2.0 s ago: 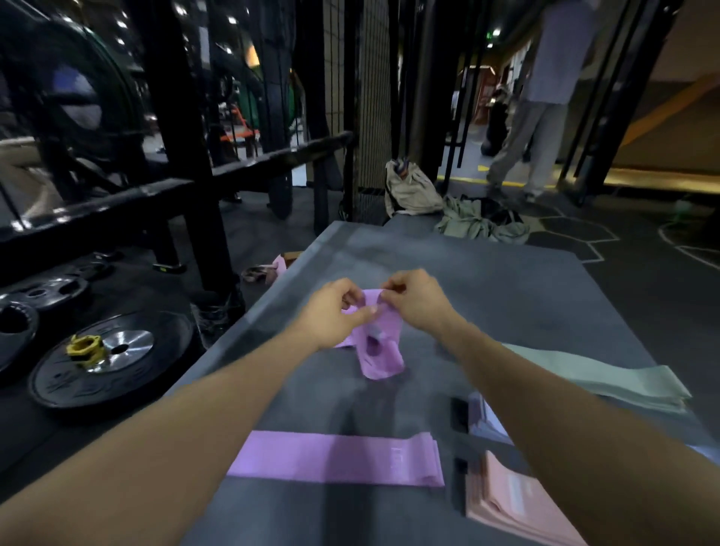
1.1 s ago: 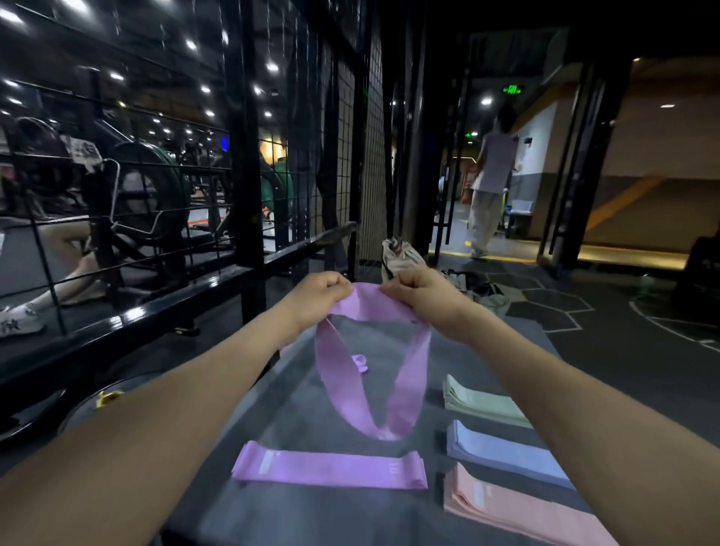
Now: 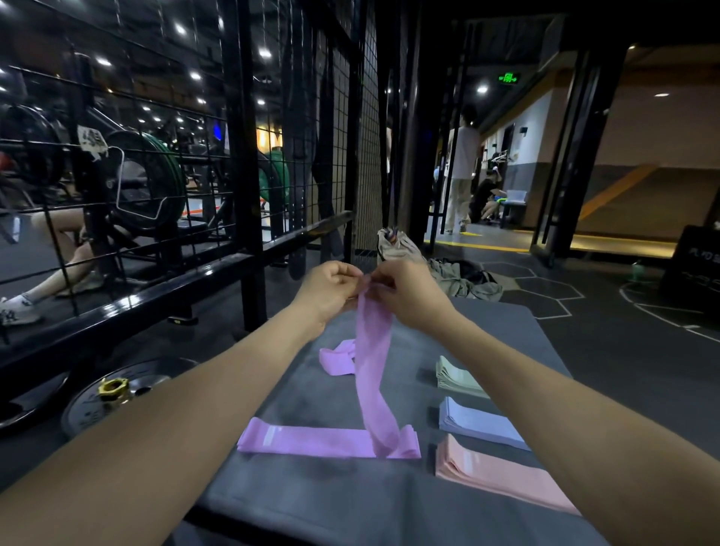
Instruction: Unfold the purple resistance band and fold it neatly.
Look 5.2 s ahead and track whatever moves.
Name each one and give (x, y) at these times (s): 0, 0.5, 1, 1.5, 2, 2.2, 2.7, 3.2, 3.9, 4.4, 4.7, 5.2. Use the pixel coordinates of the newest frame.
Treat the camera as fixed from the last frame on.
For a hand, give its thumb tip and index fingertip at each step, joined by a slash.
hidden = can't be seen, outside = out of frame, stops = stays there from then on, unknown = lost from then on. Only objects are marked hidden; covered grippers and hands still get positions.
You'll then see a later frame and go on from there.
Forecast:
purple resistance band: (372, 360) (391, 326) (386, 330) (395, 342) (387, 366) (378, 390) (345, 432) (332, 440) (318, 443) (308, 442) (313, 441) (360, 443)
stack of purple resistance bands: (328, 441) (328, 441) (328, 441) (328, 441) (328, 441) (328, 441) (328, 441) (328, 441) (328, 441) (310, 445) (314, 444) (356, 446)
left hand: (370, 277)/(363, 274) (368, 356)/(355, 355) (311, 353)/(296, 341) (315, 352)/(319, 344) (317, 378)/(310, 373) (302, 399)/(302, 383) (264, 412)/(259, 405) (255, 420)/(248, 413) (272, 442)/(270, 406) (263, 462)/(269, 421) (271, 454)/(274, 407) (356, 460)/(356, 413)
right hand: (377, 287)/(374, 289) (440, 261)/(438, 266) (457, 294)/(453, 300) (477, 318)/(475, 324) (466, 336)/(462, 341) (459, 353)/(455, 356) (425, 409)/(420, 409) (418, 427)/(418, 426) (359, 428)/(364, 405) (309, 451)/(310, 419) (316, 455)/(317, 419) (385, 459)/(385, 422)

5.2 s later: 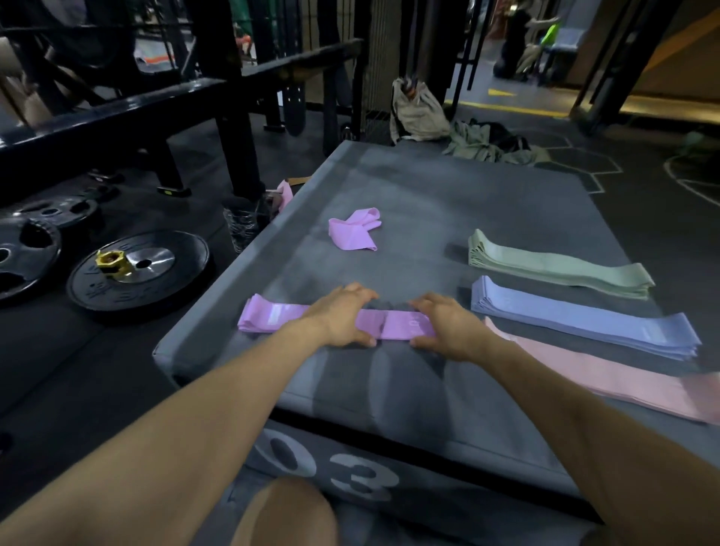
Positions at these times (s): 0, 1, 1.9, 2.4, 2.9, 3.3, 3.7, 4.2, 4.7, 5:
purple resistance band: (353, 230) (357, 229) (389, 173) (439, 280) (397, 268) (440, 294) (449, 272) (444, 292) (390, 296) (356, 319)
stack of purple resistance bands: (377, 326) (346, 330) stops
left hand: (375, 340)/(375, 291) (340, 241)/(338, 215) (383, 95)/(384, 106) (425, 148)/(419, 149) (443, 125)/(457, 124) (443, 165)/(447, 145) (453, 259)/(442, 270) (394, 334)/(364, 338) (281, 305)/(268, 291) (257, 293)/(246, 284)
right hand: (409, 340)/(409, 302) (371, 237)/(379, 242) (439, 105)/(431, 113) (470, 139)/(477, 160) (446, 115)/(447, 139) (458, 143)/(474, 166) (517, 157)/(513, 169) (552, 220)/(547, 233) (522, 274)/(516, 288) (464, 295)/(469, 309)

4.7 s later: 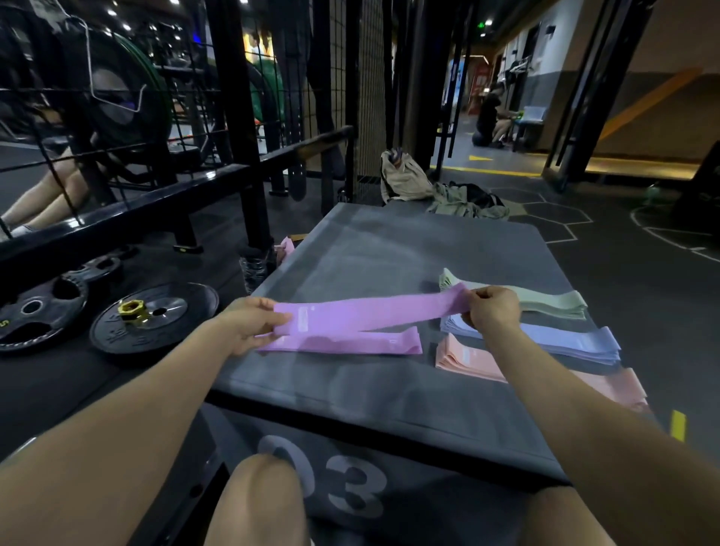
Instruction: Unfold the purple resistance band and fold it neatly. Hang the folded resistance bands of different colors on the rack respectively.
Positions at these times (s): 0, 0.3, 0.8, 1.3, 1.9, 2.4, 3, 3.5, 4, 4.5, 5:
purple resistance band: (369, 313) (345, 336) (340, 341) (333, 341) hidden hidden hidden hidden hidden hidden hidden
stack of purple resistance bands: (341, 343) (341, 343) (341, 343) (341, 343) (333, 343) (329, 344) (333, 345) (302, 336) (328, 339) stops
left hand: (288, 323)/(278, 311) (268, 318)/(261, 309) (266, 326)/(261, 319) (275, 323)/(262, 305) (311, 359)/(315, 330) (263, 336)/(252, 332) (264, 333)/(249, 340) (260, 290)/(252, 294) (370, 322)/(358, 327) (360, 339)/(369, 336) (400, 332)/(402, 327)
right hand: (466, 294)/(461, 305) (428, 315)/(434, 326) (415, 325)/(421, 334) (411, 327)/(407, 313) (347, 355)/(346, 325) (346, 343)/(338, 342) (348, 347)/(337, 341) (343, 333)/(336, 331) (380, 341)/(376, 346) (386, 342)/(384, 351) (432, 335)/(429, 337)

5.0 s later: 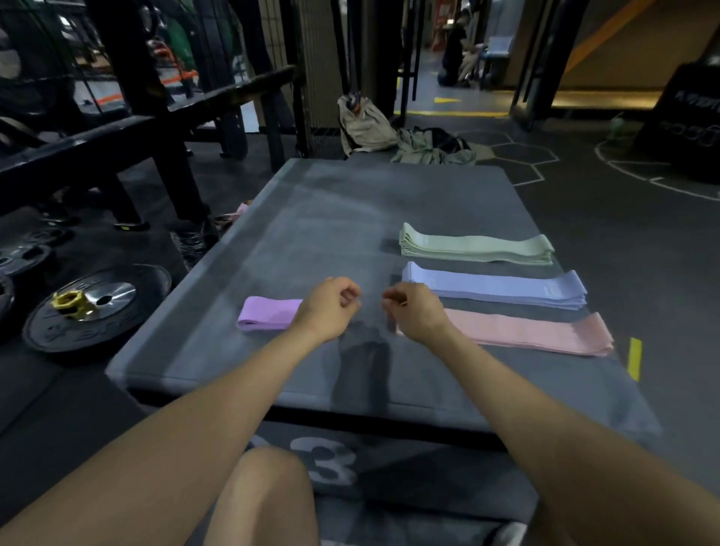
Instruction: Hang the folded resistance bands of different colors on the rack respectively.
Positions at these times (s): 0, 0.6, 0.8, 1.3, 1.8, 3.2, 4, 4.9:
stack of pink resistance bands: (512, 331) (473, 327) (471, 329) (472, 329) (513, 335) (471, 331) (431, 321) (492, 330)
left hand: (353, 300)/(356, 294) (416, 311)/(398, 307) (407, 322)/(401, 312) (422, 320)/(408, 280) (421, 339)/(425, 308) (408, 321)/(387, 320) (371, 280)/(361, 272) (501, 318)/(509, 320)
right hand: (389, 300)/(386, 302) (501, 328)/(493, 327) (490, 325)/(490, 329) (479, 321)/(472, 311) (450, 344)/(442, 308) (473, 331)/(478, 325) (470, 324)/(462, 312) (515, 305)/(535, 324)

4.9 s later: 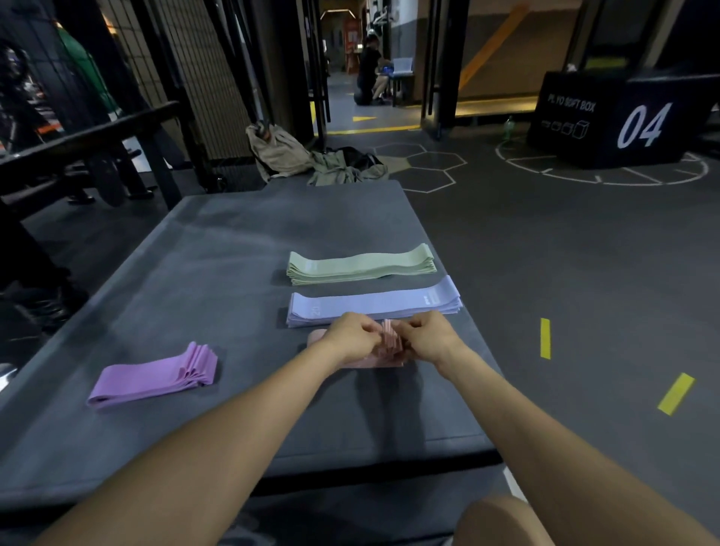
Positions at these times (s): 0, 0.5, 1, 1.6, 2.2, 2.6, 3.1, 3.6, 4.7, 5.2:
stack of pink resistance bands: (380, 349) (372, 350) (356, 350) stops
stack of blue resistance bands: (374, 304) (374, 304) (374, 304) (360, 306) (361, 306) (338, 303) (309, 298) (343, 300) stops
left hand: (376, 339)/(386, 338) (343, 358)/(360, 346) (341, 323)/(352, 317) (295, 310)/(280, 317) (304, 310)/(300, 307) (276, 281)/(270, 277) (306, 263)/(294, 262) (331, 282)/(351, 271) (314, 297)/(327, 291) (309, 255)/(311, 250)
right hand: (388, 323)/(403, 340) (397, 336)/(408, 342) (382, 310)/(395, 298) (374, 301)/(367, 301) (376, 301)/(366, 299) (355, 299)/(347, 300) (321, 261)/(315, 270) (341, 269)/(363, 276) (370, 286)/(366, 287) (357, 250)/(355, 253)

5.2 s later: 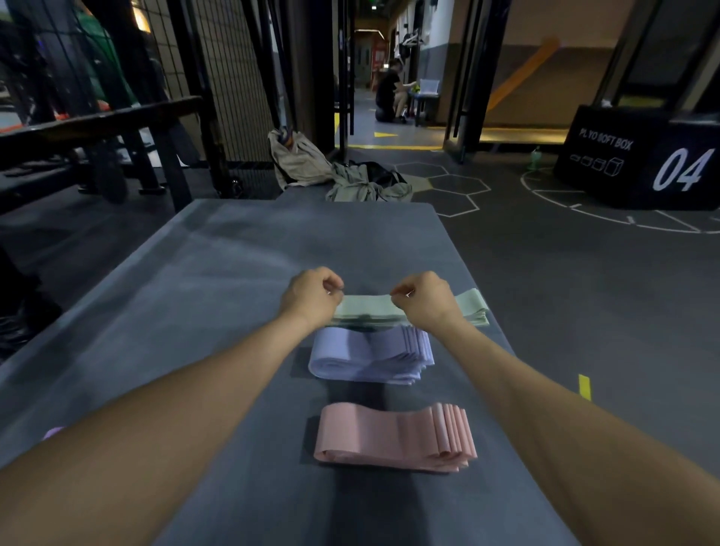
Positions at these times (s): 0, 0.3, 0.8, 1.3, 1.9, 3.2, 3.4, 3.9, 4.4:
stack of green resistance bands: (380, 310) (373, 309) (377, 311) (377, 310) (375, 300) (423, 294) (420, 295) (409, 296) (425, 293)
left hand: (337, 293)/(339, 287) (320, 292)/(302, 283) (322, 307)/(315, 307) (324, 306)/(321, 306) (332, 278)/(326, 280) (404, 303)/(403, 278) (394, 311)/(392, 281) (389, 304)/(392, 283) (388, 302)/(384, 277)
right hand: (399, 295)/(394, 296) (386, 299)/(378, 298) (387, 308)/(380, 304) (385, 310)/(380, 303) (385, 300)/(379, 296) (439, 272)/(461, 277) (441, 275)/(457, 281) (417, 288)/(425, 260) (407, 321)/(405, 296)

